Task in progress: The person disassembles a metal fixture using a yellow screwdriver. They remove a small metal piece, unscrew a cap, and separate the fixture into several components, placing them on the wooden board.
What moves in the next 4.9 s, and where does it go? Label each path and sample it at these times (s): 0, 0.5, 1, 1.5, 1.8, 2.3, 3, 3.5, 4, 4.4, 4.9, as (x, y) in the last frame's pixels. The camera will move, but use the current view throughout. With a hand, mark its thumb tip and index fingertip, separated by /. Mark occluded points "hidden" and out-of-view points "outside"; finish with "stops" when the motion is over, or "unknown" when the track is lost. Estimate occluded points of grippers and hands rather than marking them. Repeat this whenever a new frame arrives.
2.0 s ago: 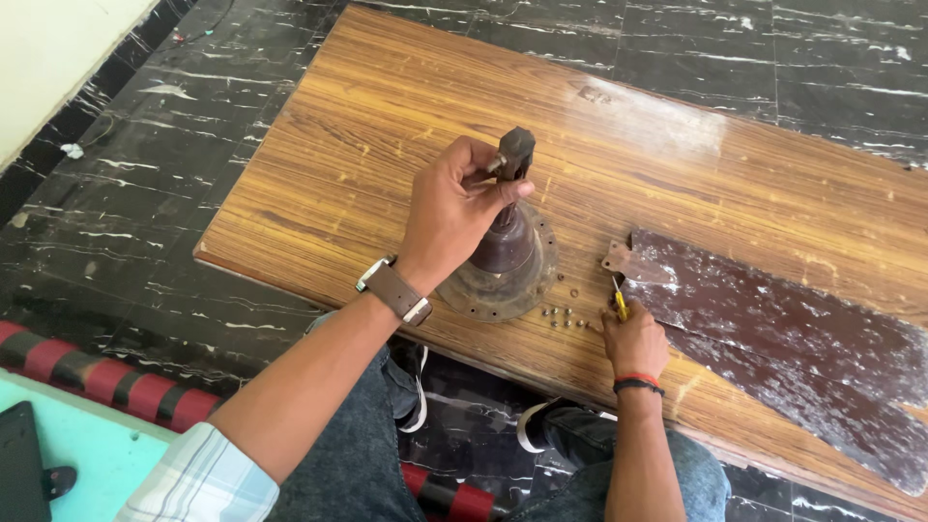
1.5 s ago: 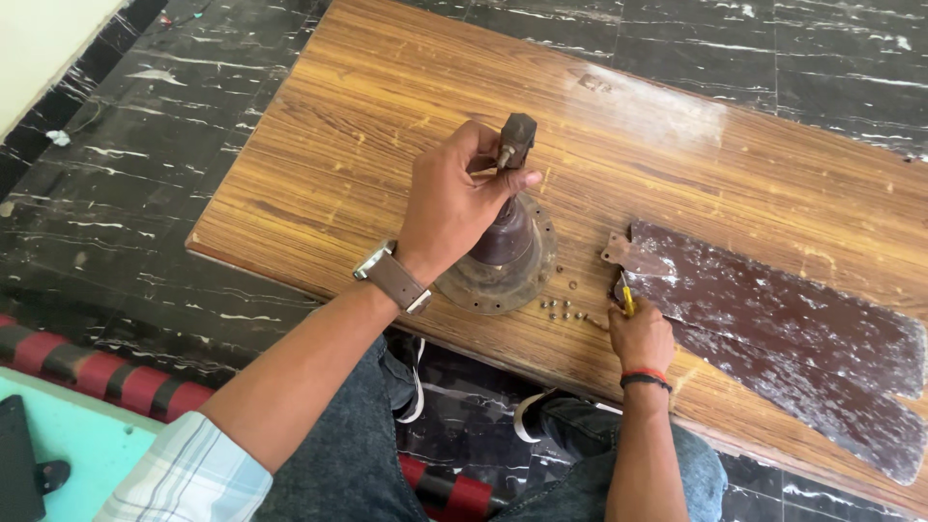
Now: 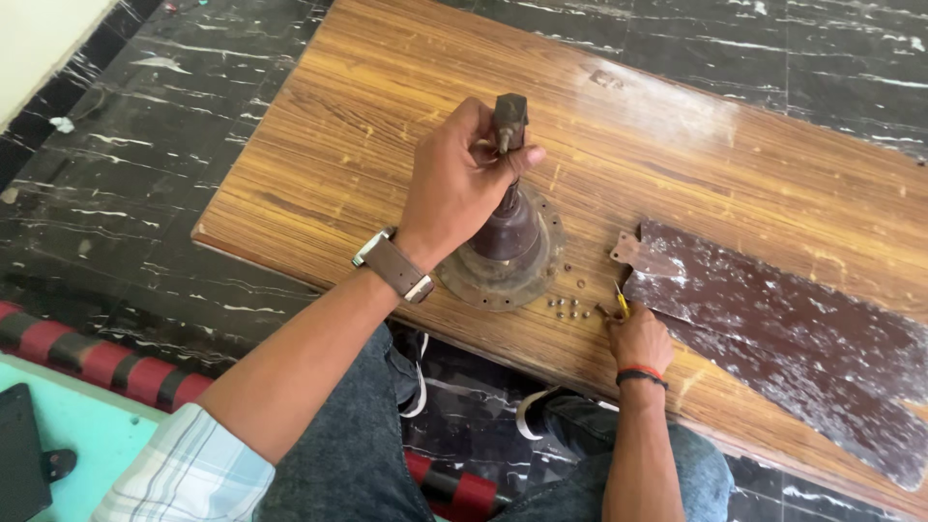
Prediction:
yellow screwdriver: (622, 303) (624, 305) (627, 308) (561, 304) (531, 322) (519, 328) (511, 328) (510, 326) (509, 317) (491, 312) (474, 327)
small dark metal shackle with bolt: (509, 123) (511, 131) (539, 147) (492, 309) (480, 314) (478, 332) (474, 325) (471, 326) (450, 310) (456, 324) (455, 327)
left hand: (542, 159)/(506, 148) (536, 160)/(512, 145) (556, 188)/(523, 164) (491, 327)/(484, 282) (476, 330)/(469, 278) (475, 347)/(474, 290) (472, 339)/(470, 294) (473, 335)/(466, 297) (456, 315)/(463, 303) (437, 309)/(466, 317) (439, 309)/(461, 328)
right hand: (608, 319)/(627, 315) (609, 319)/(627, 314) (607, 321)/(626, 313) (529, 305)/(514, 306) (496, 325)/(494, 319) (491, 346)/(493, 347) (486, 341)/(483, 339) (483, 340)/(479, 341) (513, 324)/(495, 323) (493, 333)/(498, 290) (486, 345)/(484, 310)

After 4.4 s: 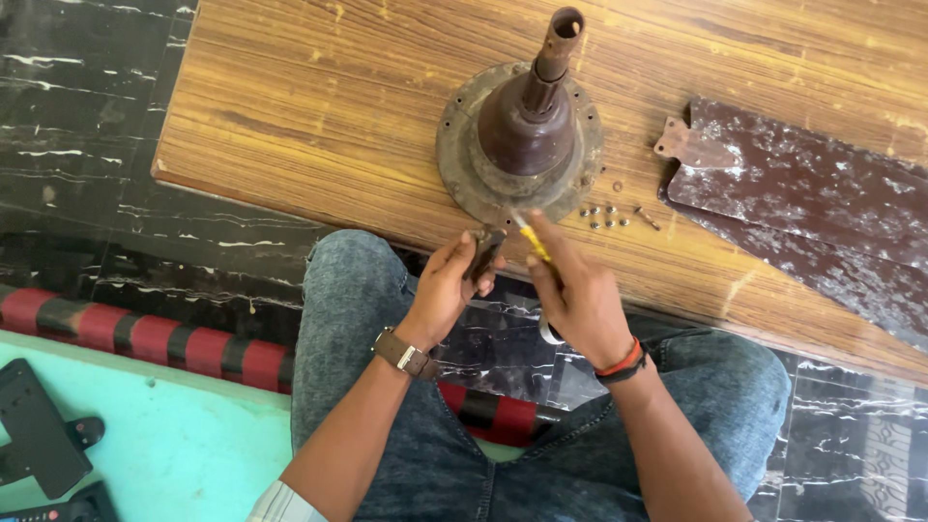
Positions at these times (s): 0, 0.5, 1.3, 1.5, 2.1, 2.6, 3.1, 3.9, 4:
yellow screwdriver: (535, 242) (513, 259) (536, 251) (536, 246) (538, 249) (533, 252) (526, 263) (536, 267) (544, 260)
small dark metal shackle with bolt: (487, 249) (486, 252) (506, 283) (510, 283) (515, 281) (510, 261) (488, 249) (482, 250) (480, 245)
left hand: (464, 235)/(497, 239) (465, 235)/(493, 251) (503, 265)/(503, 247) (503, 265)/(501, 241) (498, 263)/(498, 247) (509, 270)/(522, 240) (495, 256)/(501, 217) (496, 256)/(495, 213) (497, 256)/(489, 215)
right hand: (537, 266)/(542, 216) (528, 278)/(524, 239) (523, 273)/(512, 273) (528, 263)/(520, 276) (534, 259)/(528, 275) (518, 263)/(510, 254) (517, 270)/(526, 267) (522, 272)/(532, 259) (521, 263)/(529, 250)

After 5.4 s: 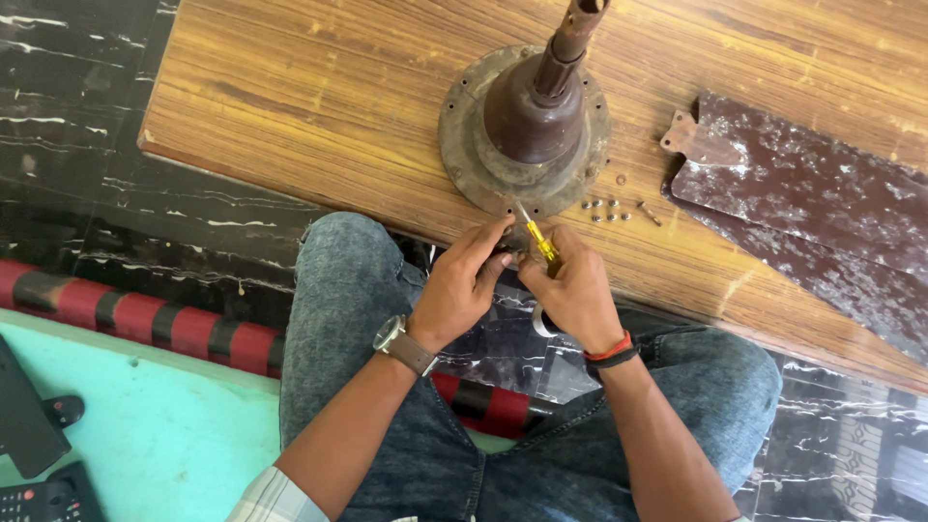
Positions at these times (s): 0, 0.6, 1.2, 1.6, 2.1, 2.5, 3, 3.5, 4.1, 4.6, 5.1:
yellow screwdriver: (541, 241) (554, 225) (560, 227) (563, 229) (562, 233) (569, 222) (534, 237) (517, 247) (521, 246) (534, 235) (537, 231)
small dark metal shackle with bolt: (512, 244) (506, 235) (505, 232) (507, 232) (501, 236) (466, 212) (480, 217) (393, 139) (403, 138) (400, 151) (400, 151)
brown cone-shaped cap: (534, 110) (534, 110) (534, 110) (534, 110) (534, 110) (534, 110) (534, 110) (534, 110) (534, 110) (547, 106) (557, 110)
left hand: (509, 256)/(511, 213) (511, 249)/(506, 213) (512, 251)/(504, 211) (496, 244)/(494, 224) (504, 251)/(499, 222) (464, 214)/(467, 208) (492, 232)/(488, 205) (410, 142)/(398, 132) (410, 139)/(384, 124) (561, 131)/(510, 33) (567, 97)/(533, 31)
right hand: (526, 259)/(536, 249) (528, 251)/(527, 235) (527, 249)/(528, 235) (530, 247)/(527, 227) (528, 242)/(523, 228) (540, 224)/(536, 219) (499, 252)/(503, 228) (500, 250)/(506, 235) (503, 251)/(516, 245) (515, 238)/(530, 237) (520, 234)/(533, 229)

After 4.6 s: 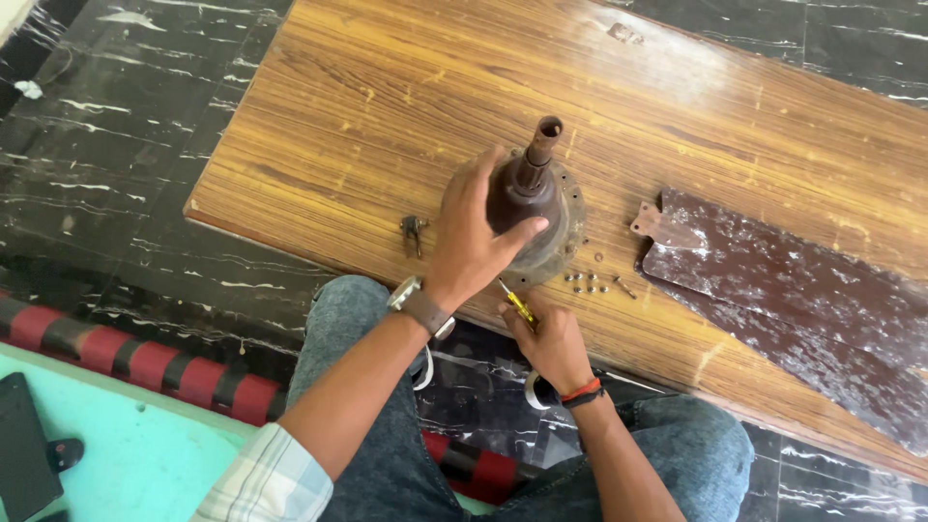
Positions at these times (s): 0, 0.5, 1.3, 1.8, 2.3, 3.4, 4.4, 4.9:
yellow screwdriver: (519, 306) (521, 303) (520, 302) (516, 303) (515, 301) (537, 267) (578, 241) (575, 242)
brown cone-shaped cap: (522, 199) (526, 201) (531, 200) (529, 203) (540, 177) (544, 207) (553, 210) (553, 209)
left hand: (536, 220)/(499, 154) (540, 197)/(515, 153) (546, 187)/(521, 151) (542, 194)/(520, 154) (561, 170)/(527, 134) (563, 169)/(554, 106) (555, 171)/(571, 110) (557, 175)/(574, 115)
right hand: (503, 308)/(516, 308) (508, 304)/(518, 301) (507, 305)/(516, 300) (502, 307)/(510, 299) (503, 307)/(512, 301) (549, 281)/(542, 260) (597, 240)/(578, 228) (595, 241)/(577, 229)

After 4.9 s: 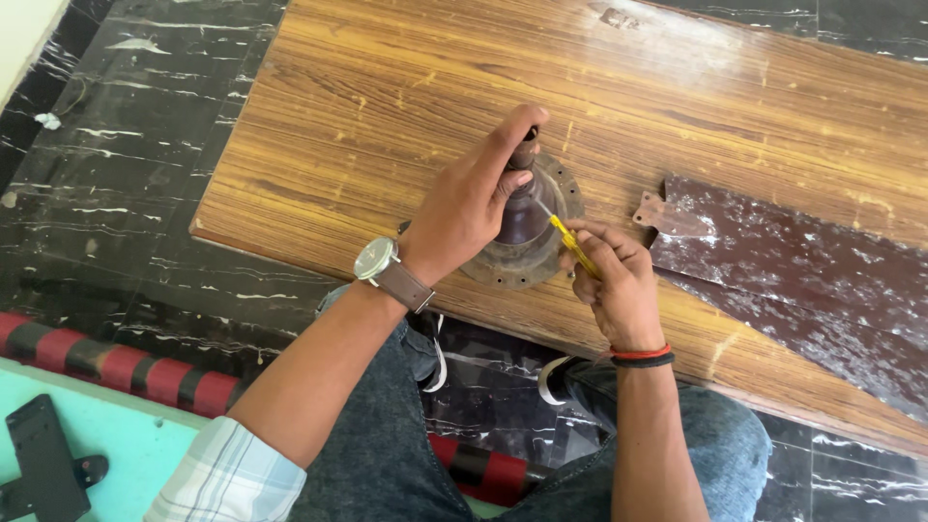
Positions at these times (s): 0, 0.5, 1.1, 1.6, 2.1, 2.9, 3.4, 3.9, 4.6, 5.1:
yellow screwdriver: (568, 239) (575, 231) (573, 236) (577, 237) (586, 221) (561, 234) (561, 230) (570, 239) (586, 249) (586, 254)
brown cone-shaped cap: (521, 207) (519, 209) (522, 210) (519, 210) (521, 210) (525, 197) (513, 188) stops
left hand: (534, 173)/(540, 110) (533, 174)/(543, 110) (533, 176)/(542, 115) (535, 173)/(546, 114) (538, 170)/(547, 105) (539, 178)/(550, 124) (541, 183)/(510, 86) (540, 183)/(529, 111) (533, 187)/(516, 100) (531, 180)/(512, 89)
right hand: (588, 237)/(570, 225) (573, 243)/(573, 220) (565, 241)/(577, 227) (564, 242)/(580, 221) (591, 234)/(592, 222) (550, 230)/(549, 204) (553, 233)/(550, 202) (574, 224)/(557, 204) (592, 232)/(576, 215) (591, 236)/(577, 221)

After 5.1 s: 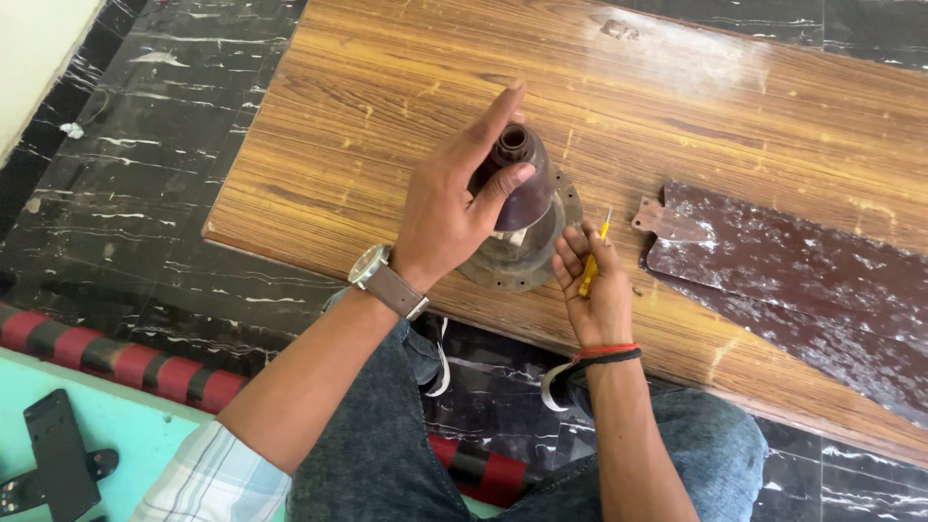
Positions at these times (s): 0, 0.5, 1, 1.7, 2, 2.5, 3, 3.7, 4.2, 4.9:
brown cone-shaped cap: (513, 181) (518, 177) (522, 167) (525, 152) (527, 146) (526, 148) (528, 133) (523, 113) (522, 104) (442, 211)
left hand: (533, 177)/(514, 90) (535, 165)/(514, 133) (541, 152)/(519, 121) (540, 136)/(513, 107) (543, 127)/(521, 100) (542, 132)/(509, 83) (540, 111)/(515, 93) (529, 85)/(509, 65) (527, 68)/(505, 61) (365, 193)/(397, 175)
right hand: (599, 236)/(585, 223) (592, 237)/(577, 226) (587, 236)/(573, 224) (584, 238)/(569, 227) (583, 237)/(568, 226) (583, 238)/(568, 228) (582, 239)/(568, 228) (580, 242)/(567, 234) (580, 244)/(568, 236) (581, 244)/(582, 226)

